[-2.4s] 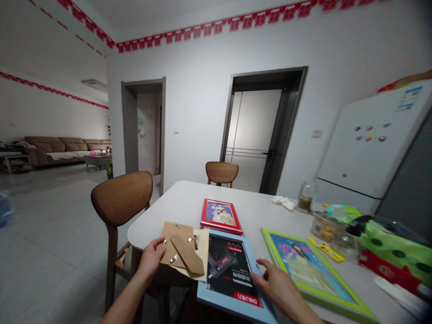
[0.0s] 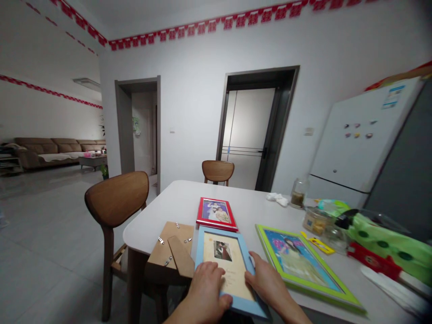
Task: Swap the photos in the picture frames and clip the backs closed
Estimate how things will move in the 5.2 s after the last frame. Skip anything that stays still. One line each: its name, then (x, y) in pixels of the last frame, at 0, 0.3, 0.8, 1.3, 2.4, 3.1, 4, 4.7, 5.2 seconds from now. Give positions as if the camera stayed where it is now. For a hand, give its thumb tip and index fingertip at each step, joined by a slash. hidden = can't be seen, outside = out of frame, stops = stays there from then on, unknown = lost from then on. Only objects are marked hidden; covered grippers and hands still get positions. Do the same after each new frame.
cream printed insert sheet: (225, 263) (230, 257) (224, 247) hidden hidden (225, 251) (232, 261) (228, 261) (227, 262)
left hand: (231, 303)/(227, 274) outside/(240, 265) (237, 270)/(242, 251) (182, 267)/(178, 255) (188, 277)/(202, 261) (218, 262)/(216, 247) (213, 316)/(224, 287) (215, 311)/(223, 290) (214, 293)/(223, 290)
right hand: (252, 271)/(251, 251) (253, 258)/(250, 244) (245, 259)/(249, 246) (254, 263)/(255, 253) (223, 264)/(219, 261) (246, 248)/(244, 247) (246, 247)/(243, 252) (243, 293)/(238, 263) (241, 295)/(239, 278)

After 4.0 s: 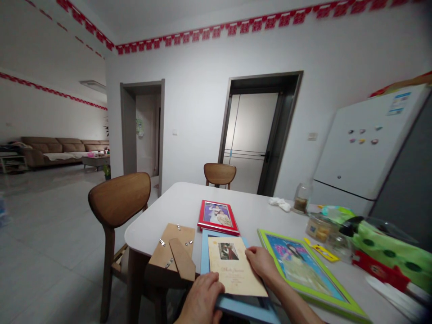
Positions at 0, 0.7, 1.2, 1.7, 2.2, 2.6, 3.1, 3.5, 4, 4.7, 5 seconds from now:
brown backing board with stand: (173, 249) (173, 249) (173, 249) (173, 249) (173, 249) (173, 249) (173, 249) (174, 249) (174, 246) (226, 269) (226, 269)
left hand: (212, 320)/(224, 291) (214, 315)/(223, 295) (214, 297)/(223, 294) (216, 301)/(222, 299) (213, 308)/(221, 289) (211, 287)/(215, 275) (215, 288)/(218, 277) (194, 267)/(199, 258) (159, 266)/(163, 253) (217, 294)/(219, 289) (219, 307)/(220, 293)
right hand: (247, 251)/(243, 257) (244, 297)/(238, 267) (241, 300)/(239, 283) (245, 301)/(240, 289) (248, 289)/(241, 286) (246, 297)/(241, 295) (249, 298)/(241, 282) (244, 288)/(242, 297) (177, 272)/(180, 255) (248, 289)/(243, 279) (245, 294)/(241, 282)

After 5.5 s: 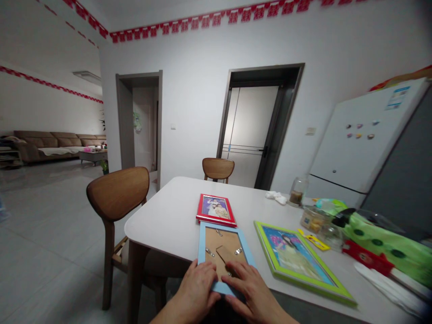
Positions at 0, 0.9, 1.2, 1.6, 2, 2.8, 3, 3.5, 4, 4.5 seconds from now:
light blue picture frame: (225, 258) (227, 259) (225, 258) (223, 257) (223, 256) (224, 262) (222, 262) (222, 262) (223, 263) (251, 241)
left hand: (218, 298)/(221, 280) (219, 298)/(220, 282) (218, 299)/(219, 282) (217, 306)/(211, 275) (216, 306)/(211, 271) (214, 316)/(210, 286) (216, 319)/(212, 288) (214, 317)/(212, 287) (229, 313)/(230, 285) (252, 245)/(239, 229)
right hand: (228, 297)/(219, 281) (237, 252)/(237, 261) (224, 253)/(219, 248) (211, 252)/(207, 255) (210, 250)/(206, 253) (219, 235)/(218, 238) (218, 233)/(219, 237) (219, 232)/(221, 235) (232, 231)/(229, 232) (248, 249)/(237, 248)

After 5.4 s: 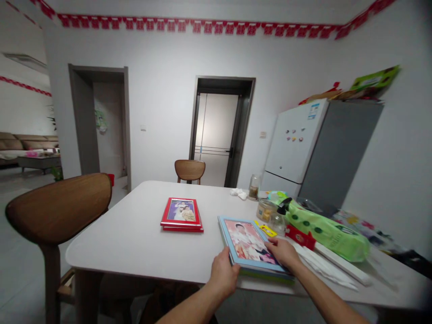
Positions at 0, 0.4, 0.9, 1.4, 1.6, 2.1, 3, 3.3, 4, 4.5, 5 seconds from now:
red picture frame: (182, 212) (182, 212) (180, 217) (184, 222) (189, 233) (189, 263) (187, 269) stops
brown backing board with stand: hidden hidden hidden hidden hidden (189, 260) (183, 269) stops
left hand: (238, 269)/(237, 252) (181, 230)/(177, 213) (170, 237)/(171, 220) (170, 247)/(170, 236) (178, 245)/(175, 231) (170, 268)/(169, 238) (161, 278)/(163, 248) (161, 277)/(161, 248) (161, 277)/(162, 248) (161, 276)/(162, 247) (163, 274)/(164, 247)
right hand: (267, 243)/(267, 242) (210, 226)/(211, 220) (196, 224)/(198, 226) (197, 221)/(196, 223) (197, 232)/(198, 231) (173, 314)/(168, 298) (200, 257)/(196, 261) (193, 255)/(190, 254) (180, 244)/(181, 247) (187, 277)/(177, 270) (189, 284)/(185, 271)

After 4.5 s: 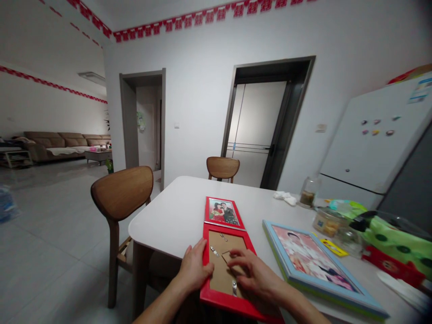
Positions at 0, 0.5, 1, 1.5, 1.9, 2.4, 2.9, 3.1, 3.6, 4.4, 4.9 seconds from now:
red picture frame: (234, 268) (236, 267) (238, 266) (238, 266) (236, 265) (241, 261) (242, 264) (240, 265) (238, 267) (239, 268) (242, 269)
brown backing board with stand: (231, 265) (233, 263) (236, 257) (187, 240) (181, 246) (175, 245) stops
purple wedding photo with cream insert: hidden hidden hidden (235, 263) (235, 263) (237, 253) (204, 242) (201, 250) (202, 253) (202, 253) (202, 231)
left hand: (210, 264)/(209, 238) (212, 263)/(210, 238) (219, 253)/(217, 243) (174, 232)/(175, 234) (167, 237)/(165, 228) (255, 288)/(247, 250) (195, 246)/(194, 225) (184, 255)/(181, 236) (183, 264)/(183, 248) (199, 277)/(211, 262) (196, 243)/(204, 236)
right hand: (239, 272)/(227, 263) (241, 280)/(234, 266) (245, 260)/(238, 245) (255, 258)/(254, 248) (260, 261)/(258, 244) (259, 247)/(261, 236) (260, 251)/(258, 241) (261, 255)/(260, 244) (259, 259)/(256, 249) (255, 262)/(253, 250) (238, 258)/(233, 243)

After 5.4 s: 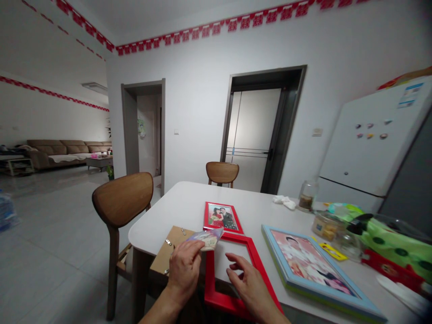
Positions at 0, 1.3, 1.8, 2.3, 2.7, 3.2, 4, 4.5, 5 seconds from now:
brown backing board with stand: (171, 250) (171, 250) (171, 250) (171, 250) (171, 250) (171, 247) (237, 270) (238, 270) (234, 269)
purple wedding photo with cream insert: (205, 239) (237, 265) (239, 268) (238, 268) (237, 270) (239, 269) hidden hidden hidden
left hand: (197, 253)/(207, 245) (221, 299)/(220, 269) outside/(227, 282) outside/(231, 291) outside/(234, 297) (153, 266)/(160, 249) (232, 296)/(235, 294) outside/(235, 289) (231, 320)/(227, 296)
right hand: (229, 267)/(225, 254) (251, 252)/(240, 248) (248, 252)/(242, 251) (249, 253)/(248, 255) (248, 258)/(251, 256) (182, 279)/(179, 244) (270, 276)/(270, 278) (264, 285)/(265, 287) (260, 285)/(257, 282)

